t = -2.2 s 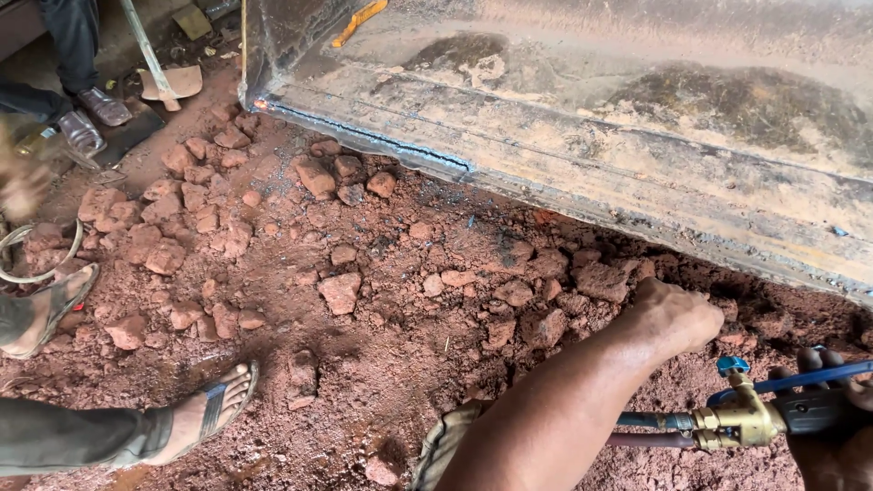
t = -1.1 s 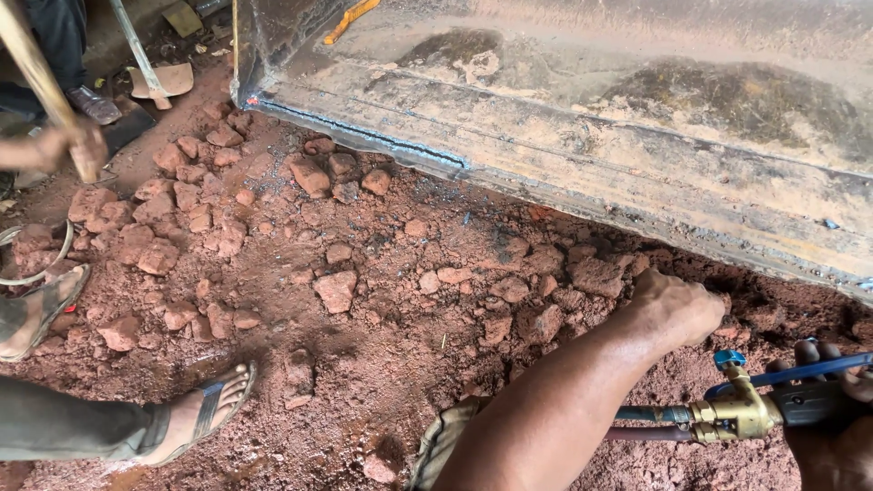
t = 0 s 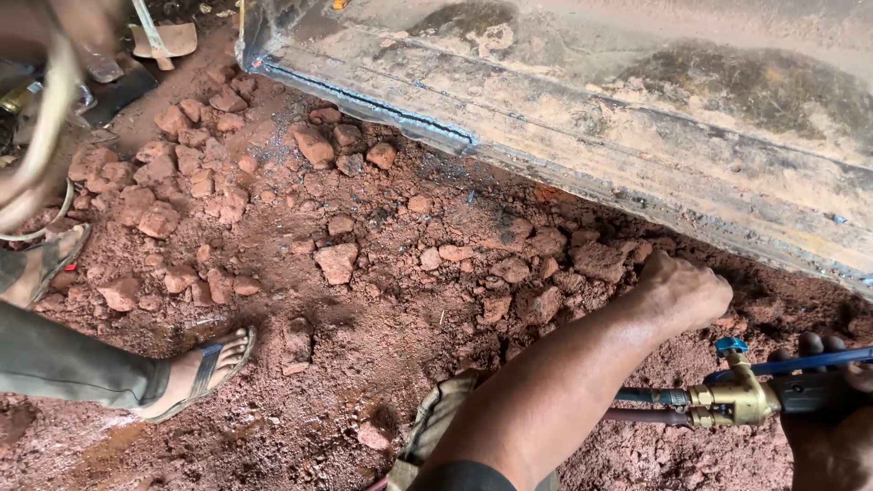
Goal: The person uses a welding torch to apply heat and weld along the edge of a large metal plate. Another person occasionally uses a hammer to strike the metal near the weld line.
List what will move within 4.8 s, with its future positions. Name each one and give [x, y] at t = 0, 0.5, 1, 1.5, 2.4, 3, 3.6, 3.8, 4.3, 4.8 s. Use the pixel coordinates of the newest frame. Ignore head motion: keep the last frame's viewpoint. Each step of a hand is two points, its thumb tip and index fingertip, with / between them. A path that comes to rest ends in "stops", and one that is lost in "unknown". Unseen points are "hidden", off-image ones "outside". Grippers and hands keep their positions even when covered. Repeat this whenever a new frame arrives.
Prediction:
brass gas torch: [848, 390] [845, 389] [842, 391] [841, 389] [853, 391] [852, 391] outside stops
left hand: [690, 308]/[680, 307] [691, 307]/[679, 308] [702, 305]/[689, 303] [701, 302]/[688, 297] [707, 303]/[708, 269] [709, 300]/[710, 263] [708, 295]/[716, 257] [702, 287]/[712, 253] [701, 289]/[706, 254] [692, 279]/[695, 249]
right hand: [846, 373]/[835, 346] [846, 371]/[835, 350] [841, 371]/[833, 357] [841, 369]/[833, 357] [844, 373]/[836, 353] [845, 371]/[839, 358] [856, 382]/[855, 348] [850, 380]/[846, 343] [853, 376]/[847, 339] [841, 381]/[854, 358]

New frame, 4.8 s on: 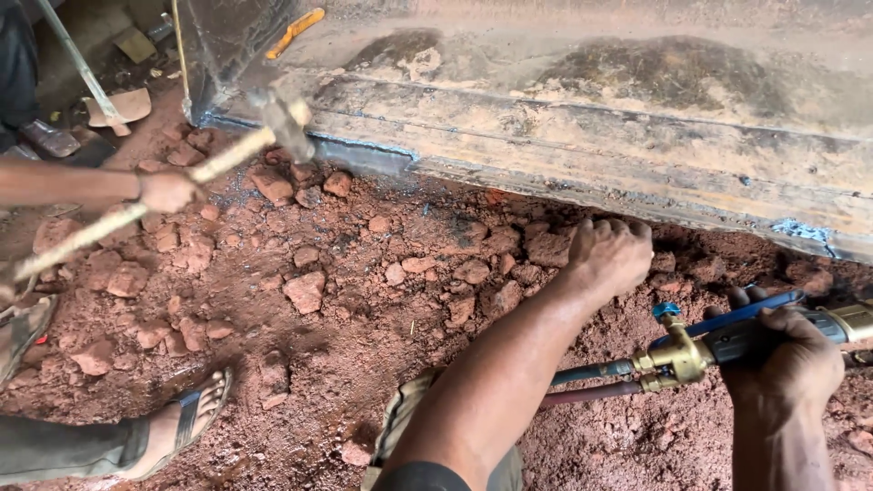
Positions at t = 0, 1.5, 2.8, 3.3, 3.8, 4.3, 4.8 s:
brass gas torch: [823, 327] [685, 353] [691, 350] stops
left hand: [633, 251]/[632, 224] [698, 273]/[684, 266] [628, 344]/[634, 343] unknown
right hand: [768, 319]/[783, 298] [656, 381]/[649, 359] [664, 338]/[662, 332] unknown

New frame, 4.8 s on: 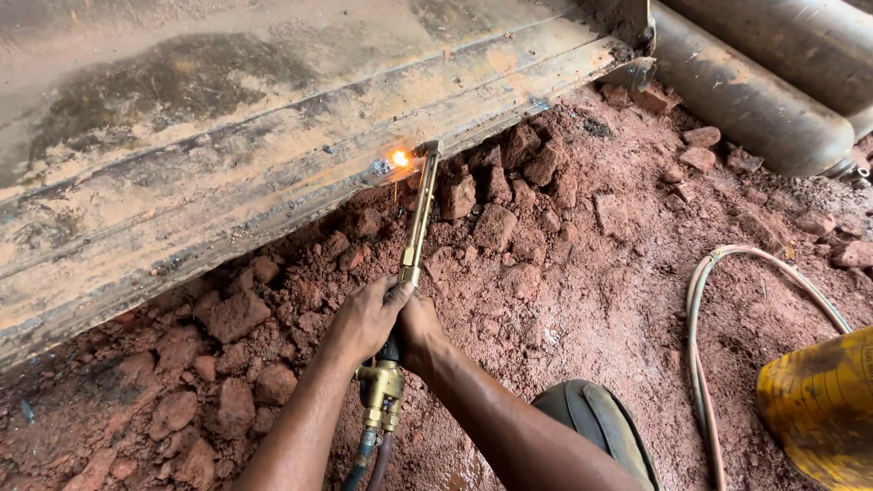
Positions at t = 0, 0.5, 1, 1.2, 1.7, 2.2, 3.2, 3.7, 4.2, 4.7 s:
left hand: [400, 291]/[390, 283] [399, 283]/[388, 304] [399, 281]/[388, 305] [399, 281]/[386, 303] [401, 278]/[386, 303] stops

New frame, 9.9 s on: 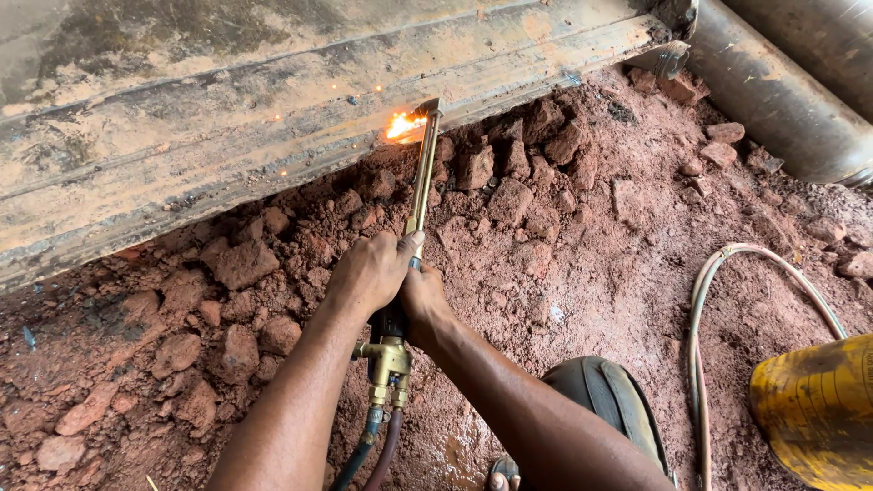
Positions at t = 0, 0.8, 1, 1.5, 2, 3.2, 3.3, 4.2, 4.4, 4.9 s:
left hand: [412, 239]/[391, 265] [408, 256]/[392, 265] stops

